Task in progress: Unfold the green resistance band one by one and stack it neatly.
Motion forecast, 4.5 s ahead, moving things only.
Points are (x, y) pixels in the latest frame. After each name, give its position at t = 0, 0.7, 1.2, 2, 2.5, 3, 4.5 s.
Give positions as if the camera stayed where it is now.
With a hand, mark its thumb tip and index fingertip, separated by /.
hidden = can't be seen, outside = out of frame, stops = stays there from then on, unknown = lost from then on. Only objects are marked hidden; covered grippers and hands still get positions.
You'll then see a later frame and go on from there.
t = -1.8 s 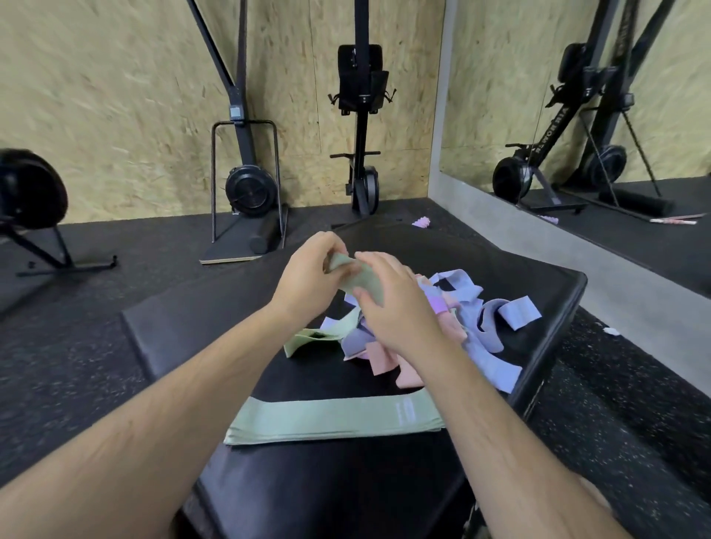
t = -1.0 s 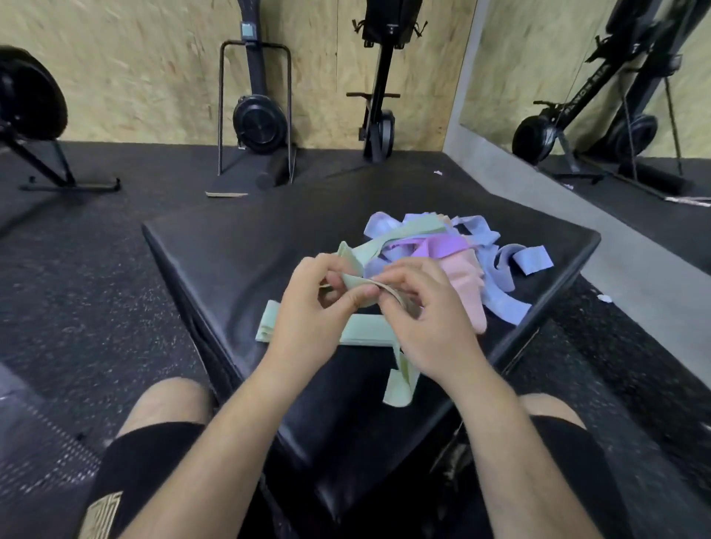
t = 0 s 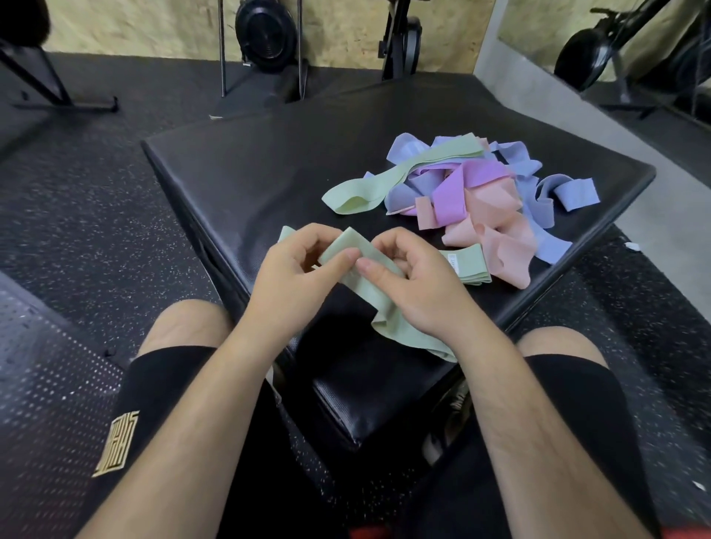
green resistance band: (383, 302) (371, 243) (386, 249) (390, 249) (395, 245) (393, 227) (393, 227)
stack of green resistance bands: (464, 266) (464, 266) (464, 266) (464, 266) (387, 264) (374, 266) (374, 266)
left hand: (352, 252)/(354, 247) (268, 223)/(267, 228) (286, 239)/(277, 237) (309, 240)/(288, 222) (378, 273)/(378, 243) (366, 239)/(366, 217) (325, 209)/(338, 208)
right hand: (358, 261)/(367, 260) (468, 259)/(468, 246) (469, 257)/(473, 244) (463, 247)/(462, 236) (397, 276)/(393, 244) (373, 236)/(370, 217) (371, 226)/(360, 218)

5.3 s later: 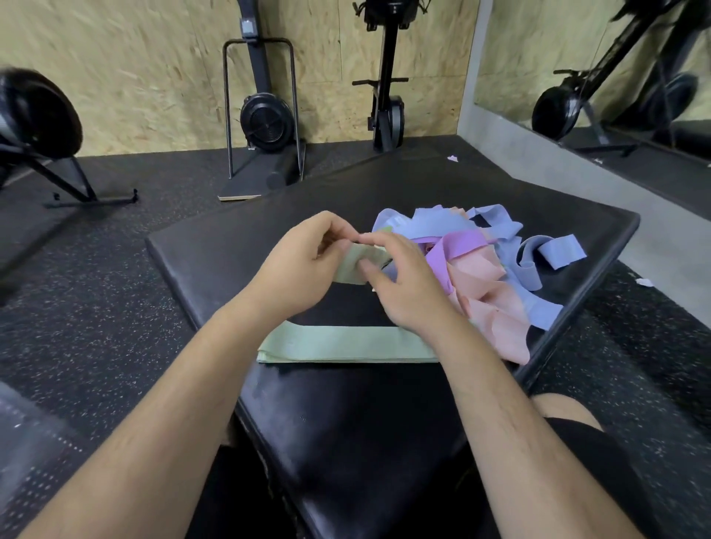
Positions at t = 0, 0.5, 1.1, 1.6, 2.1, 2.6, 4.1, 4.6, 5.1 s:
green resistance band: (361, 261) (366, 223) (390, 356) (369, 340) (368, 342) (368, 341) (420, 341) stops
left hand: (342, 242)/(353, 243) (323, 112)/(328, 111) (332, 299)/(325, 307) (269, 307)/(264, 313) (281, 327)/(269, 326) (285, 328)/(270, 328) (434, 322)/(437, 287) (495, 272)/(497, 273) (473, 271)/(481, 261)
right hand: (362, 264)/(356, 243) (349, 156)/(344, 151) (366, 342)/(367, 331) (460, 356)/(463, 347) (458, 332)/(465, 320) (456, 335)/(453, 334) (440, 306)/(434, 289) (522, 277)/(506, 268) (511, 268)/(488, 263)

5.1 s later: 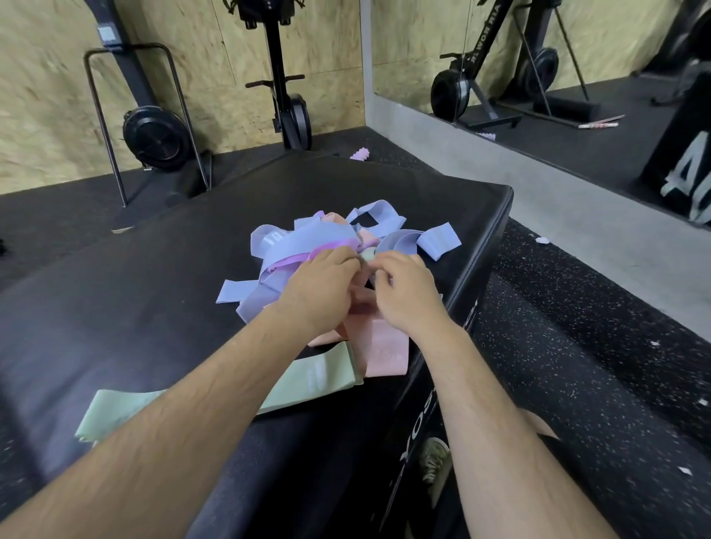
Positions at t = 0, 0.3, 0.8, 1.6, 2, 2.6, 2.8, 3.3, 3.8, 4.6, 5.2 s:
green resistance band: (368, 255) (362, 244) (353, 207) (232, 350) (190, 477) (197, 402) (209, 378) (228, 394) (215, 400) (240, 389) hidden
stack of green resistance bands: (294, 386) (294, 386) (294, 386) (294, 386) (294, 386) (294, 386) (294, 386) (294, 386) (294, 386) (252, 389) (241, 412)
left hand: (349, 283)/(358, 269) (363, 285)/(353, 268) (343, 175)/(344, 152) (92, 148)/(111, 187) (136, 384)/(134, 403) (39, 388)/(40, 398) (70, 384)/(70, 396) (111, 402)/(98, 411) (115, 398)/(95, 398) (220, 388)/(224, 375) (201, 446)/(210, 402)
right hand: (387, 272)/(365, 270) (383, 249)/(369, 238) (371, 159)/(350, 140) (191, 181)/(193, 198) (165, 422)/(161, 407) (298, 372)/(297, 338) (321, 334)/(328, 298) (335, 355)/(328, 344) (286, 343)/(280, 331) (246, 387)/(253, 367) (252, 425)/(239, 390)

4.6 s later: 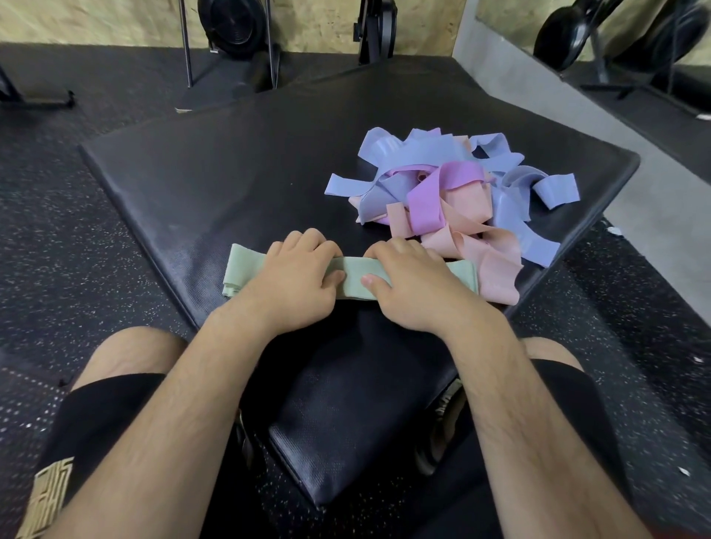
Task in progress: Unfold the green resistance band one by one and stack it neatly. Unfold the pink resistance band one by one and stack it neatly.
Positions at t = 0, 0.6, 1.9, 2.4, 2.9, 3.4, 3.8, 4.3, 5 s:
stack of green resistance bands: (353, 280) (352, 296) (300, 247) (219, 180) (231, 166) (228, 165) (228, 171) stops
left hand: (337, 268)/(337, 259) (326, 309)/(335, 276) (189, 246)/(163, 219) (136, 179)/(114, 187) (154, 168)/(139, 170) (233, 190)/(230, 179) (290, 217)/(299, 195) (399, 257)/(409, 233) (409, 294)/(426, 267)
right hand: (365, 273)/(366, 259) (372, 306)/(362, 272) (410, 247)/(430, 214) (296, 162)/(310, 144) (304, 150)/(317, 132) (256, 180)/(253, 173) (304, 208)/(297, 187) (420, 265)/(417, 242) (407, 281)/(395, 275)

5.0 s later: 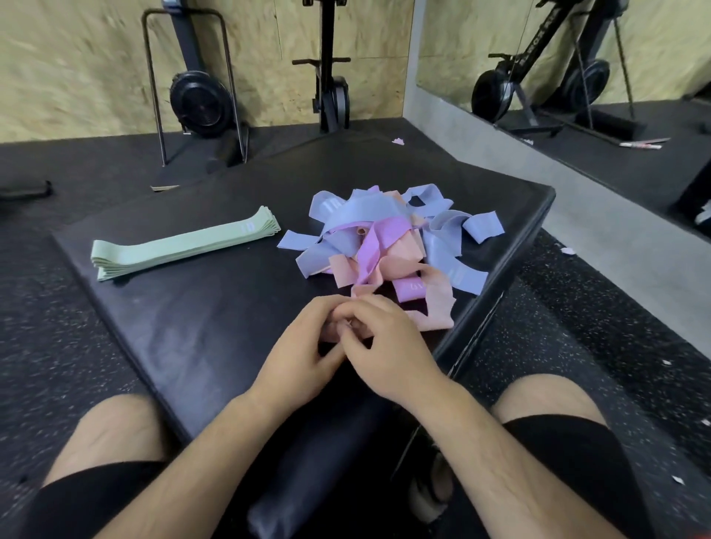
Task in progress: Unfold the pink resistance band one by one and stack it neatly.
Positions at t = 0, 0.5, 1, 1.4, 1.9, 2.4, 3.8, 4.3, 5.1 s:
pink resistance band: (428, 311) (327, 314) (304, 344) (299, 335) (290, 350) (295, 350) (263, 322) (274, 312) (286, 327)
left hand: (350, 335)/(359, 309) (278, 304)/(283, 295) (256, 306)/(258, 294) (256, 313)/(253, 301) (281, 317)/(270, 290) (250, 301)/(266, 290) (187, 270)/(186, 279) (180, 279)/(180, 287) (178, 314)/(177, 323)
right hand: (345, 324)/(333, 319) (315, 324)/(308, 279) (276, 308)/(280, 290) (300, 300)/(297, 301) (313, 290)/(308, 280) (310, 291)/(301, 289) (265, 348)/(277, 350) (302, 344)/(328, 341) (356, 326)/(354, 321)

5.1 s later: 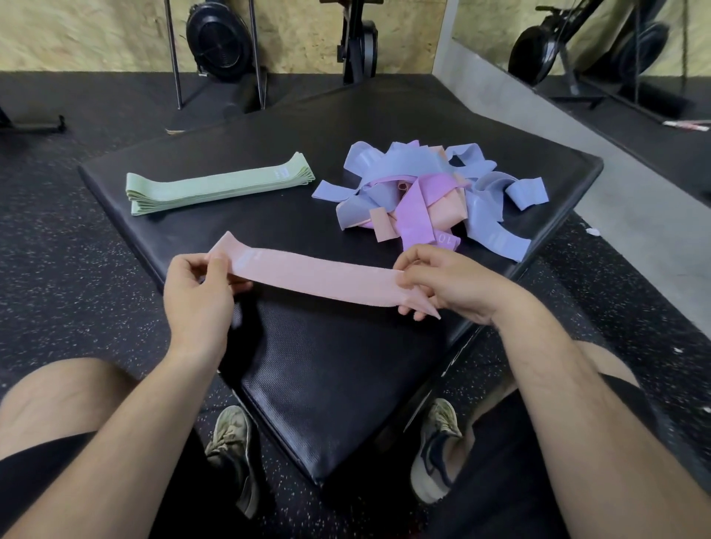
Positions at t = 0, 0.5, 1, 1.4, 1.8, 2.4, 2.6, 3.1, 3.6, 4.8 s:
pink resistance band: (324, 277) (315, 271) (322, 259) (317, 270) (314, 286) (315, 287) (315, 286) (318, 285) (326, 259) (326, 259)
pink resistance band: (383, 223) (383, 223) (383, 223) (383, 223) (383, 223) (383, 223) (383, 223) (383, 223) (383, 223) (319, 226)
left hand: (219, 253)/(218, 261) (213, 254)/(212, 264) (208, 255)/(209, 262) (205, 260)/(203, 262) (214, 269)/(207, 254) (216, 264)/(212, 261) (217, 272)/(220, 266) (221, 280)/(230, 283) (332, 253)/(338, 250) (270, 237)/(279, 218)
right hand: (398, 281)/(395, 276) (393, 295)/(406, 292) (420, 254)/(420, 233) (415, 267)/(409, 261) (420, 279)/(413, 260) (424, 272)/(410, 259) (435, 275)/(426, 257) (427, 274)/(422, 276) (366, 254)/(372, 236) (352, 249)/(339, 231)

